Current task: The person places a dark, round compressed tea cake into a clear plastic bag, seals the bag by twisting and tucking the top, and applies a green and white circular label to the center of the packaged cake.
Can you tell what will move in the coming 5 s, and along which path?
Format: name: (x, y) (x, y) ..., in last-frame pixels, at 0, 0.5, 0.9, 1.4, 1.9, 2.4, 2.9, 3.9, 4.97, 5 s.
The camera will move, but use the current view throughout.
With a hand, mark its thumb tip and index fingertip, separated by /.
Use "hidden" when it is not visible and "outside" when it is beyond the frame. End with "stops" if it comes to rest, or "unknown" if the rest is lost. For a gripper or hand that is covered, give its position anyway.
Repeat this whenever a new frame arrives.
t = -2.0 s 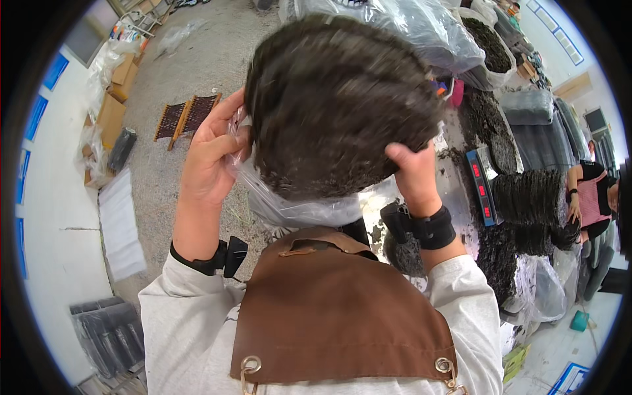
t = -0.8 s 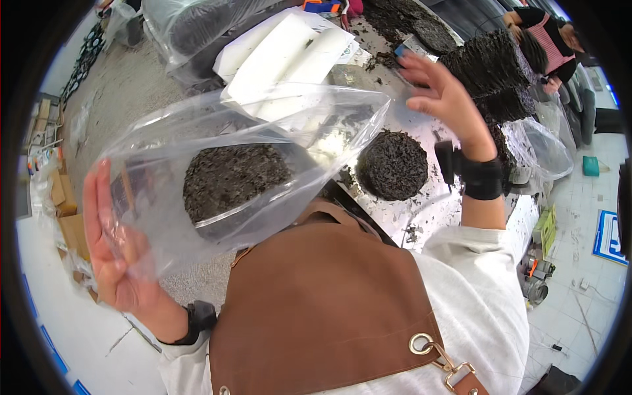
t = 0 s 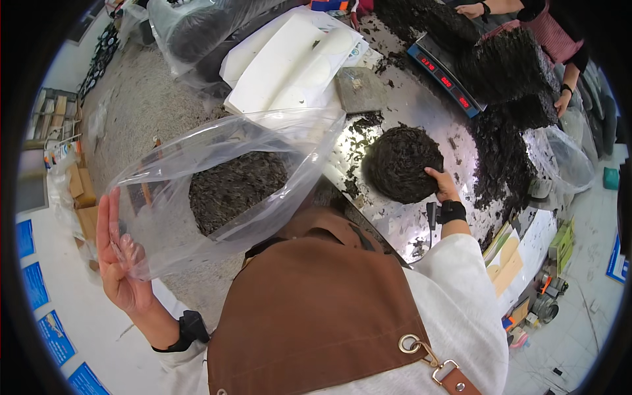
dark round tea cake: (403, 164) (399, 148) (151, 34) (173, 206) (158, 207) (178, 211) (150, 224) hidden hidden hidden
clear plastic bag: (232, 188) (191, 205) (160, 234) (159, 244) (125, 244) (215, 191) (194, 194) (440, 224) (413, 209) (413, 209)
left hand: (127, 260)/(105, 198) (126, 267)/(108, 192) (127, 240)/(105, 169) (134, 243)/(114, 166) (111, 264)/(78, 206) (96, 283)/(71, 229) (153, 157)/(163, 161) (297, 181)/(287, 138) (334, 146)/(331, 147) (334, 146)/(331, 148)
right hand: (425, 169)/(426, 166) (422, 145)/(443, 114) (317, 60)/(315, 31) (216, 188)/(203, 140) (232, 161)/(243, 114) (257, 203)/(207, 190) (264, 171)/(261, 135) (529, 247)/(524, 223) (485, 249)/(488, 251) (484, 250)/(488, 252)

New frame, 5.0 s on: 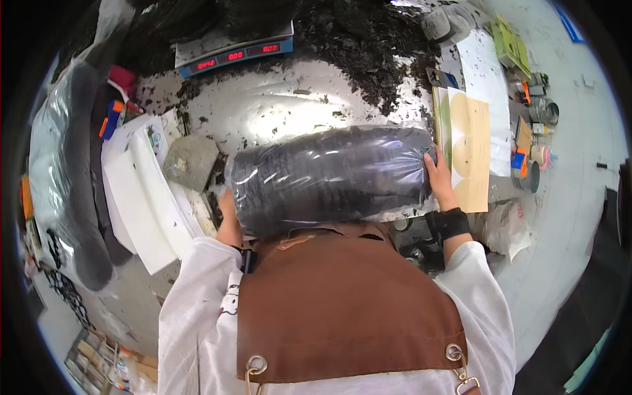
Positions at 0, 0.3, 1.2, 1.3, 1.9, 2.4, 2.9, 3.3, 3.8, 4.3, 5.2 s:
dark round tea cake: hidden hidden (447, 260) (444, 263) hidden hidden hidden hidden (408, 202) (422, 206) (412, 199)
clear plastic bag: (331, 180) (330, 176) (448, 239) (451, 239) (385, 184) (402, 175) (395, 164) (397, 171) (415, 186) (427, 206) (414, 199)
left hand: (235, 192)/(235, 193) (240, 191)/(242, 191) (564, 218)/(525, 167) (558, 260)/(548, 182) (375, 200)/(380, 175) (350, 149)/(348, 135) (377, 149)/(386, 136) (334, 130)/(374, 126) (392, 149)/(405, 150) (402, 158)/(404, 189) (453, 196)/(446, 191)
right hand: (428, 154)/(437, 145) (425, 151)/(431, 144) (431, 216)/(465, 168) (436, 191)/(446, 172) (419, 208)/(417, 190) (512, 212)/(519, 177) (455, 191)/(463, 144) (471, 173)/(475, 124) (483, 162)/(487, 139) (520, 182)/(507, 153) (430, 186)/(427, 174)

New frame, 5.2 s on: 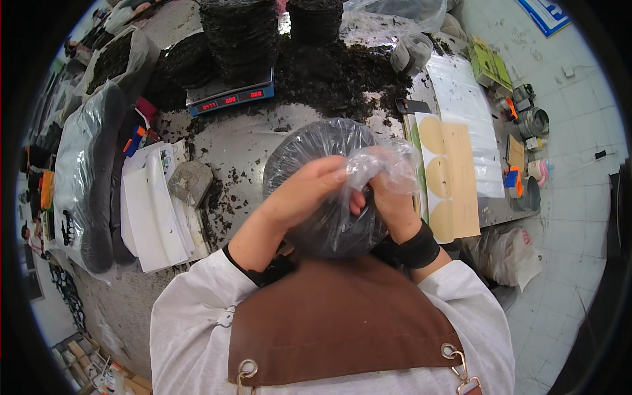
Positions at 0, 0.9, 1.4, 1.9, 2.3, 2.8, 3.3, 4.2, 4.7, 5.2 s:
dark round tea cake: (328, 186) (335, 185) (337, 174) (332, 170) (331, 167) (343, 159) (350, 137) (345, 128) stops
clear plastic bag: (331, 186) (335, 183) (337, 174) (332, 170) (331, 167) (343, 159) (351, 139) (358, 133) stops
left hand: (355, 170)/(362, 175) (338, 145)/(354, 164) (351, 164)/(342, 158) (344, 159)/(335, 155) (344, 172)/(337, 169) (350, 219)/(341, 216) (325, 153)/(340, 124) (344, 154)/(334, 115) (348, 152)/(325, 115) (343, 153)/(337, 115)
right hand: (352, 177)/(349, 167) (359, 157)/(360, 149) (362, 176)/(359, 143) (363, 166)/(355, 153) (358, 127)/(353, 128) (366, 104)/(366, 105) (349, 182)/(351, 157) (440, 180)/(440, 183) stops

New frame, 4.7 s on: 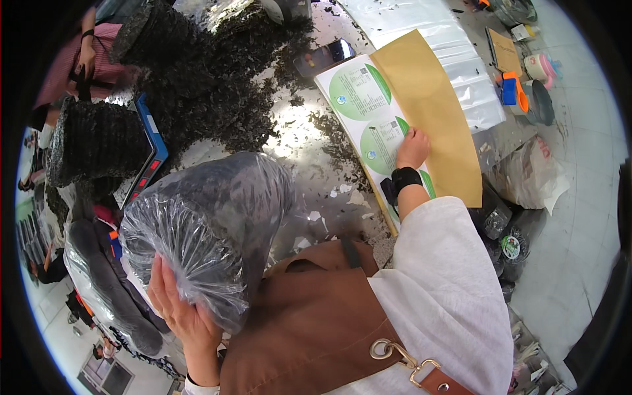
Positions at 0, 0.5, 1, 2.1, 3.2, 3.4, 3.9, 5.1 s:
dark round tea cake: (186, 255) (184, 261) (191, 263) (182, 276) hidden hidden hidden hidden
clear plastic bag: (207, 235) (201, 246) (191, 263) (182, 276) (242, 187) (229, 215) (246, 219) (191, 282)
round green and white text label: (385, 145) (383, 145) (549, 328) (183, 281) hidden hidden hidden hidden
left hand: (198, 292)/(161, 259) (198, 292)/(165, 260) (187, 260)/(178, 245) (234, 306)/(205, 278) (180, 203)/(188, 193) (167, 244)/(161, 241) (205, 254)/(220, 237) (193, 321)/(160, 308)
right hand: (410, 130)/(412, 133) (408, 129)/(411, 129) (569, 225)/(558, 208) (180, 296)/(150, 256) (382, 189)/(364, 142) (374, 156)/(353, 150) (231, 227)/(216, 204) (223, 243)/(209, 225)

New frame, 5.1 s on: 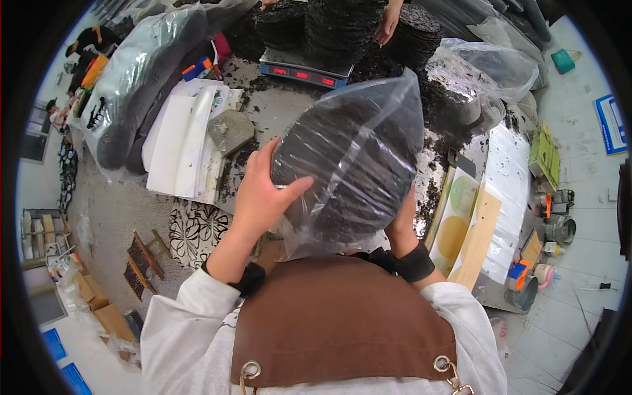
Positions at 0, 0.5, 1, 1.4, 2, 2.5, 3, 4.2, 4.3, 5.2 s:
clear plastic bag: (348, 163) (313, 160) (314, 190) (326, 172) (310, 174) (321, 184) (303, 175) (307, 166) (307, 166) (309, 185)
round green and white picture label: hidden hidden hidden hidden hidden (216, 104) (216, 104) (213, 105) (202, 100) (306, 169)
left hand: (306, 181)/(271, 138) (291, 147)/(254, 101) (308, 143)/(284, 125) (295, 236)/(320, 215) (314, 185)/(305, 173) (206, 157)/(196, 130) (184, 138)/(183, 137) (201, 108)/(199, 110) (194, 103)/(193, 104) (307, 135)/(303, 124)
right hand: (410, 175)/(391, 158) (366, 162)/(365, 137) (326, 161)/(315, 152) (345, 145)/(341, 137) (322, 185)/(314, 165) (358, 201)/(352, 188) (346, 174)/(346, 170) (337, 171)/(338, 167) (335, 171)/(335, 165) (313, 190)/(308, 175)

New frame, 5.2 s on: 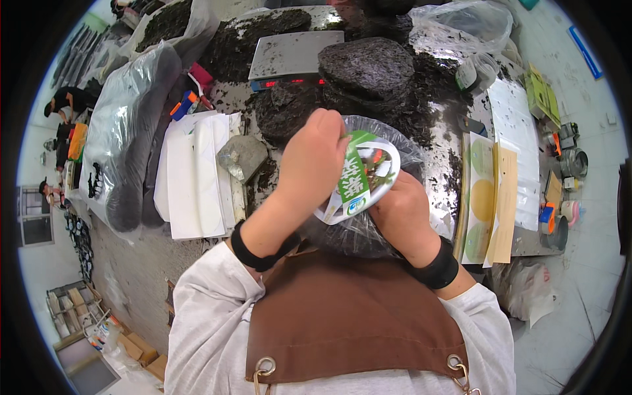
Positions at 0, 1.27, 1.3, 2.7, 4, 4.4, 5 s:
clear plastic bag: (363, 193) (477, 261) (490, 282) hidden hidden hidden hidden
round green and white picture label: (357, 178) (475, 257) (492, 279) hidden hidden hidden hidden
empty clear plastic bag: hidden hidden hidden (520, 161) (434, 261) (298, 195) (437, 248)
empty clear plastic bag: hidden hidden hidden hidden (443, 276) (581, 204) (538, 209)
left hand: (346, 143)/(340, 132) (441, 233)/(441, 244) (462, 249)/(458, 264) (415, 251)/(411, 248) (399, 264)/(409, 248) (129, 291)/(130, 271) (429, 299)/(422, 281)
right hand: (367, 196)/(361, 183) (516, 303)/(514, 285) (529, 324)/(532, 309) (527, 213)/(528, 217) (430, 280)/(433, 261) unknown

